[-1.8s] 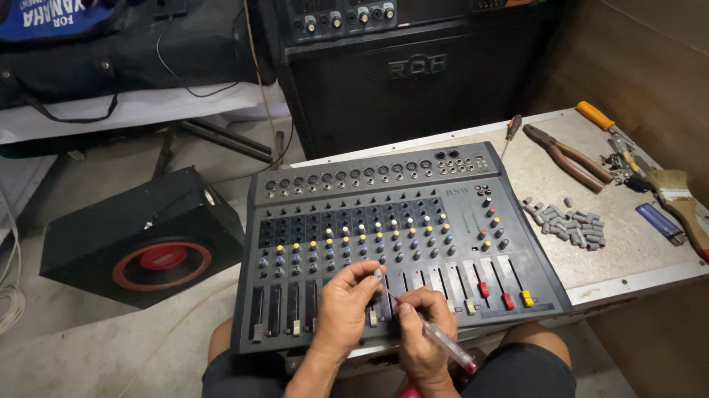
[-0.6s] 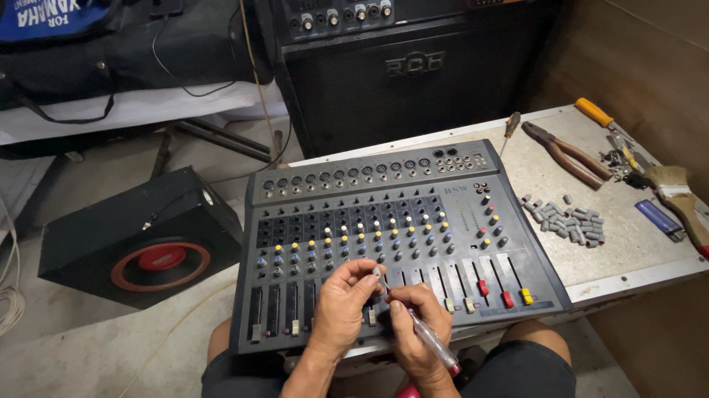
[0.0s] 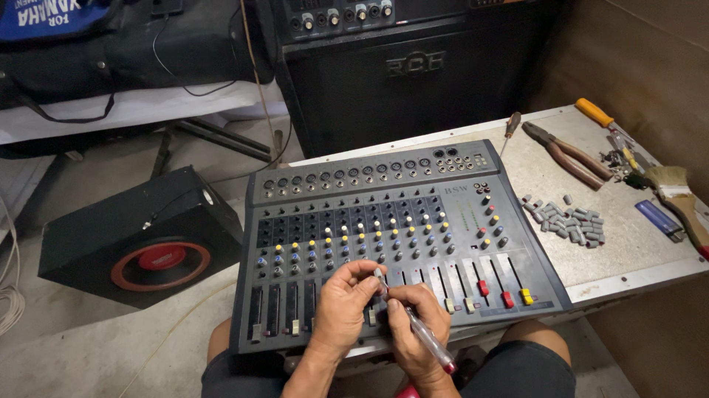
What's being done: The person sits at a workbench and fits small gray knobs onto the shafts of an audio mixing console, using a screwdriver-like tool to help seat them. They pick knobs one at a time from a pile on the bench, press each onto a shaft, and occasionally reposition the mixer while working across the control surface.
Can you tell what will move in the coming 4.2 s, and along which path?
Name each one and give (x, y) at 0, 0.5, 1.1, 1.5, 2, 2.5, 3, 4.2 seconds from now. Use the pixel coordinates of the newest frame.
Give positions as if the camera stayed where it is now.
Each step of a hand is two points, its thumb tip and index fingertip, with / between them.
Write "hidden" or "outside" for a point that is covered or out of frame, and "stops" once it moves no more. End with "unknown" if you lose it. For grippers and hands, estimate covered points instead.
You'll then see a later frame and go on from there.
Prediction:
small gray knob: (379, 273) (382, 277) (376, 273) (378, 274) (381, 275) (381, 276) (380, 278) (383, 290)
left hand: (375, 279)/(377, 267) (379, 283)/(383, 271) (373, 276)/(380, 266) (374, 276)/(381, 267) (378, 280)/(382, 268) (375, 279)/(381, 268) (373, 275)/(382, 271) (377, 282)/(388, 286)

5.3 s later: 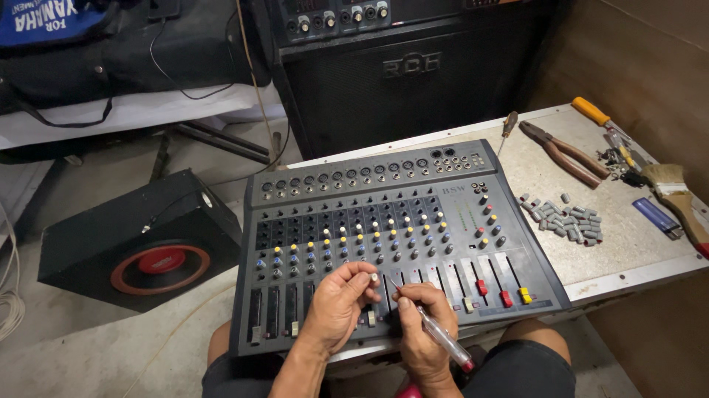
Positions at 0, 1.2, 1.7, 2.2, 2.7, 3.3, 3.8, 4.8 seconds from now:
clear and red tester screwdriver: (436, 333) (434, 331) (434, 329) (434, 330) (431, 330) (428, 326) (426, 324) (422, 328)
right hand: (404, 299)/(405, 293) (402, 299)/(403, 293) (401, 299)/(402, 292) (401, 300)/(402, 292) (397, 299)/(398, 293) (392, 299)/(395, 292) (392, 298)/(394, 291) (389, 301)/(389, 297)

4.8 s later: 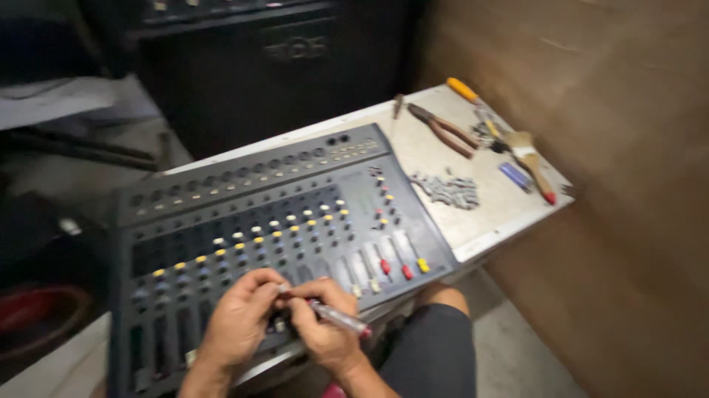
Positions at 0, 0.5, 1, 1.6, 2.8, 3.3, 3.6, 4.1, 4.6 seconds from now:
clear and red tester screwdriver: (331, 315) (335, 316) (362, 295) (356, 296) hidden (353, 296) (353, 298) (352, 301) (371, 299)
small gray knob: (281, 290) (282, 290) (274, 283) (275, 277) (273, 277) (277, 278) (279, 278) (277, 279) (305, 276)
left hand: (273, 288)/(281, 286) (273, 290)/(281, 283) (263, 281)/(269, 279) (264, 278)/(268, 273) (259, 277)/(268, 275) (266, 279)/(273, 274) (268, 283)/(271, 275) (263, 280)/(272, 274) (291, 274)/(299, 269)
right hand: (297, 298)/(296, 294) (295, 300)/(296, 295) (319, 290)/(319, 285) (315, 288)/(316, 280) unknown

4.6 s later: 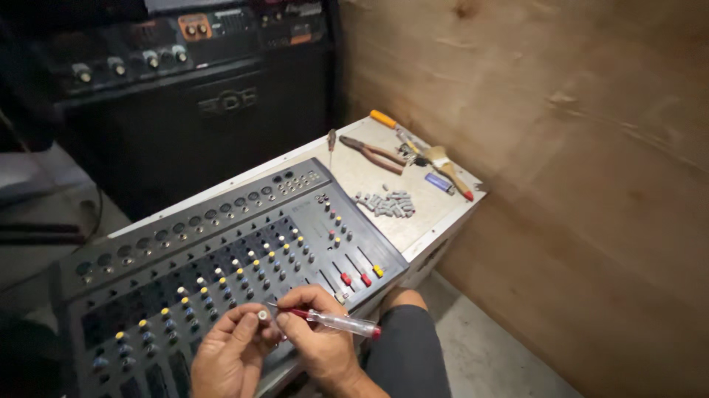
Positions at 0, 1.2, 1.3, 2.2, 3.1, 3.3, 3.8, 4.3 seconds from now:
clear and red tester screwdriver: (330, 320) (359, 338) (377, 336) (404, 360) (376, 370) (374, 378) (372, 368) (353, 369)
small gray knob: (264, 316) (231, 338) (227, 340) (261, 350) (248, 350) (244, 349) (237, 356) (239, 334)
right hand: (283, 317)/(285, 306) (257, 328)/(274, 322) (283, 335)/(291, 323) (301, 361)/(310, 343) (278, 366)/(287, 353) (269, 371)/(278, 361) (268, 374)/(276, 360) (255, 362)/(259, 353)

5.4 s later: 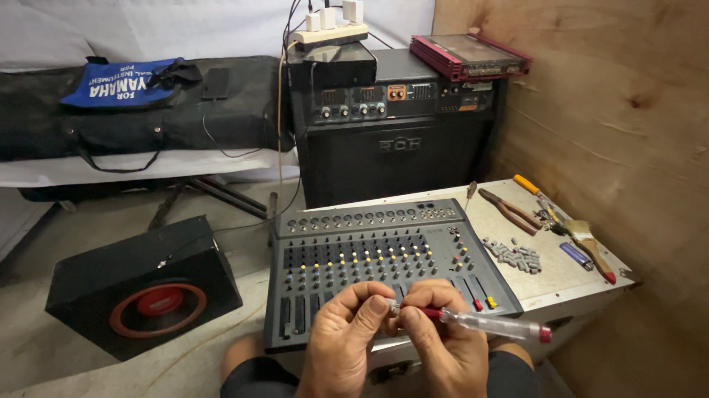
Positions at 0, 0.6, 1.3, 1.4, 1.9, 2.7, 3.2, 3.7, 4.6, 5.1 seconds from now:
clear and red tester screwdriver: (474, 322) (487, 304) (482, 324) (480, 325) (473, 330) (461, 339) (455, 336) (469, 290) (472, 325) (461, 335)
small gray knob: (392, 305) (382, 301) (377, 300) (377, 300) (375, 301) (377, 303) (381, 307) (373, 300) (369, 302) (368, 303)
left hand: (380, 301)/(388, 296) (364, 291)/(382, 302) (355, 284)/(377, 304) (354, 283)/(376, 304) (351, 281)/(374, 308) (353, 285)/(374, 310) (361, 291)/(377, 308) (354, 287)/(372, 309) (346, 285)/(369, 310) (344, 285)/(369, 311)
right hand: (408, 314)/(411, 305) (433, 304)/(428, 300) (422, 311)/(418, 306) (419, 312)/(415, 306) (409, 315)/(410, 306) (392, 317)/(397, 307) (388, 315)/(395, 307) (432, 297)/(423, 290) (413, 314)/(414, 298) (403, 321)/(404, 307)

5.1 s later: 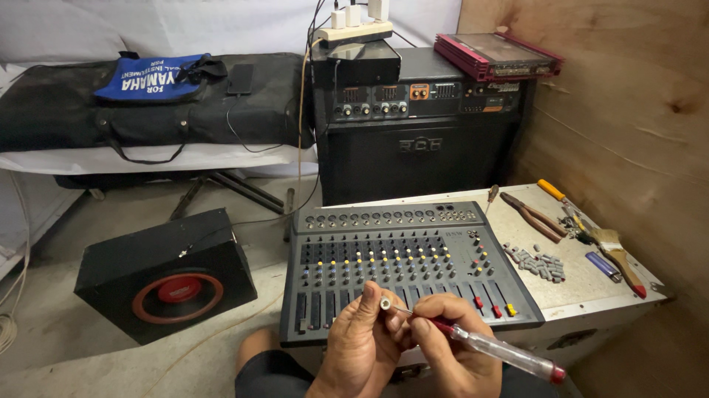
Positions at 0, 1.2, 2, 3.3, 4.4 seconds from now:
clear and red tester screwdriver: (481, 343) (474, 348) (474, 347) (447, 355) (451, 355)
small gray knob: (385, 304) (388, 303) (389, 304) (400, 310) (401, 302)
left hand: (362, 285)/(387, 313) (367, 285)/(387, 311) (367, 286)/(389, 312) (381, 298)/(395, 311) (390, 303)/(404, 298)
right hand: (420, 324)/(422, 311) (415, 323)/(418, 313) (416, 322)/(418, 311) (399, 323)/(418, 307) (408, 319)/(426, 309)

